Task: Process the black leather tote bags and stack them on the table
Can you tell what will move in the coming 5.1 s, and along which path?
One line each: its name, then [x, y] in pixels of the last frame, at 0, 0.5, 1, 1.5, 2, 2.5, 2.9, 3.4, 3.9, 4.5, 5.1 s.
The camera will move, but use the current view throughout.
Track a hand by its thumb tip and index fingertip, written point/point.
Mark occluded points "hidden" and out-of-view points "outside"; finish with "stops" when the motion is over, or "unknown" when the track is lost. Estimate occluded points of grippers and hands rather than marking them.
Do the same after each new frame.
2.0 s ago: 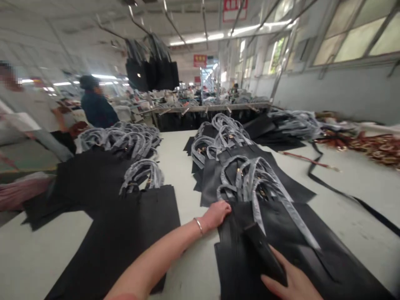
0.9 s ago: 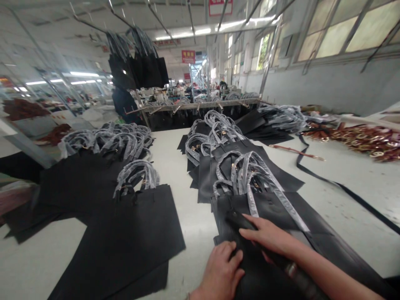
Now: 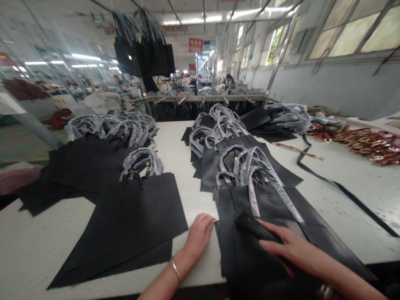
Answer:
black handheld thread trimmer with hose: [256, 231] [257, 239] [256, 241] [242, 232] [224, 220] [291, 224] [302, 246] [275, 237] [321, 238] [294, 240] [318, 243]
black leather tote bag with gold clasp: [284, 258] [284, 258] [284, 258] [278, 270] [279, 280] [278, 274] [288, 279] [286, 275] [288, 275] stops
left hand: [214, 225]/[220, 223] [221, 231]/[219, 229] [220, 220]/[218, 224] [259, 295]/[258, 266] [252, 277]/[257, 263] [244, 226]/[230, 212] [245, 223]/[244, 214] [243, 224]/[244, 215] [239, 217]/[239, 217] [257, 226]/[261, 217] [261, 235]/[276, 227]
right hand: [261, 239]/[252, 220] [263, 258]/[255, 229] [262, 259]/[253, 230] [245, 246]/[239, 220] [220, 221]/[219, 215] [290, 232]/[289, 216] [304, 255]/[296, 237] [270, 238]/[269, 241] [320, 238]/[309, 230] [292, 245]/[281, 229] [312, 241]/[302, 235]

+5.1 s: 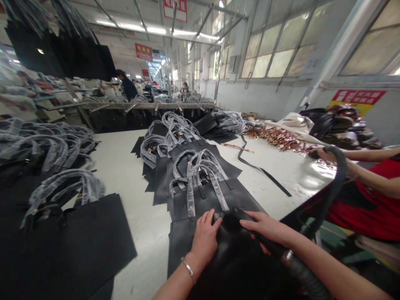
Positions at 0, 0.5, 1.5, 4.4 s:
black handheld thread trimmer with hose: [245, 221] [248, 203] [261, 204] [278, 226]
black leather tote bag with gold clasp: [219, 258] [220, 253] [227, 252] [218, 254]
left hand: [211, 230]/[222, 219] [227, 223]/[223, 220] [232, 218]/[232, 213] [155, 203]/[155, 204]
right hand: [240, 221]/[237, 218] [243, 202]/[243, 204] [255, 201]/[255, 204] [281, 239]/[281, 223]

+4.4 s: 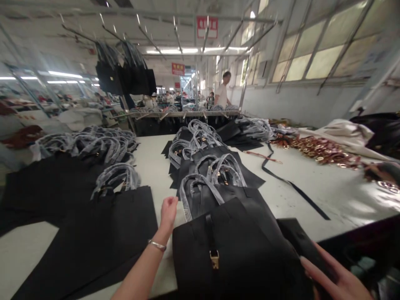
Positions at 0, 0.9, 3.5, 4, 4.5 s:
black handheld thread trimmer with hose: [303, 246] [234, 215] hidden hidden [246, 248]
black leather tote bag with gold clasp: [231, 258] [222, 259] hidden hidden [220, 256]
left hand: [178, 197]/[178, 198] [204, 220]/[207, 220] unknown
right hand: [306, 259]/[309, 244] [229, 219]/[229, 210] unknown

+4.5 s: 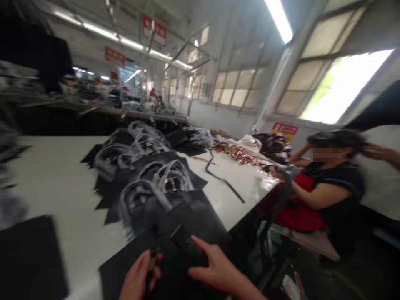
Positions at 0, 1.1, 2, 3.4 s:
black handheld thread trimmer with hose: [191, 248] [173, 257] [171, 258] [151, 259]
black leather tote bag with gold clasp: [166, 271] [163, 292] [162, 290] [168, 276]
left hand: [158, 250]/[160, 256] [149, 256]/[157, 262] [157, 267]/[161, 263] [122, 276]/[114, 256]
right hand: [194, 275]/[190, 239] [174, 271]/[172, 256] [173, 278]/[170, 255] [152, 269]/[149, 254]

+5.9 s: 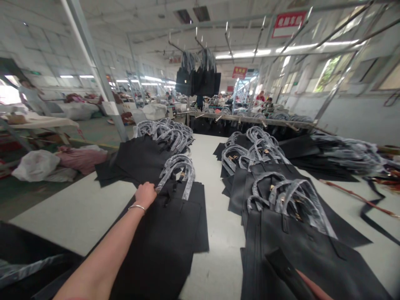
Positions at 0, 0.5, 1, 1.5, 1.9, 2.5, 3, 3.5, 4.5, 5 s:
black handheld thread trimmer with hose: hidden [280, 282] outside [269, 263] [259, 292] [270, 299] [273, 285] [259, 243] hidden hidden
black leather tote bag with gold clasp: [153, 250] [171, 262] outside outside outside [184, 290] [192, 277] [193, 277] [172, 246] [172, 236]
black leather tote bag with wrapped handles: [194, 204] [194, 204] [194, 204] [194, 204] [194, 204] [194, 204] [194, 204] [194, 204] [194, 204] [170, 210]
left hand: [159, 189]/[156, 189] [180, 197]/[174, 191] [195, 221]/[191, 206] [228, 273]/[227, 261] [226, 266]/[223, 249] [221, 231]/[210, 236] [228, 227]/[220, 224] [220, 235]/[212, 232] [220, 222]/[216, 215] [159, 223]/[156, 213]

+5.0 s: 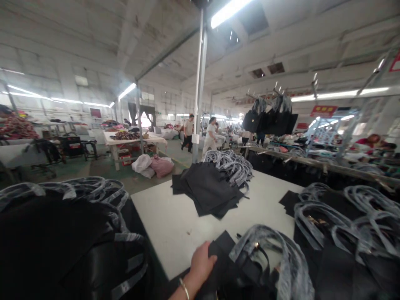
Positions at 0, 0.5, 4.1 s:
black leather tote bag with gold clasp: [222, 287] outside outside
left hand: [211, 258]/[209, 244] [237, 287]/[243, 289] [261, 287]/[258, 280]

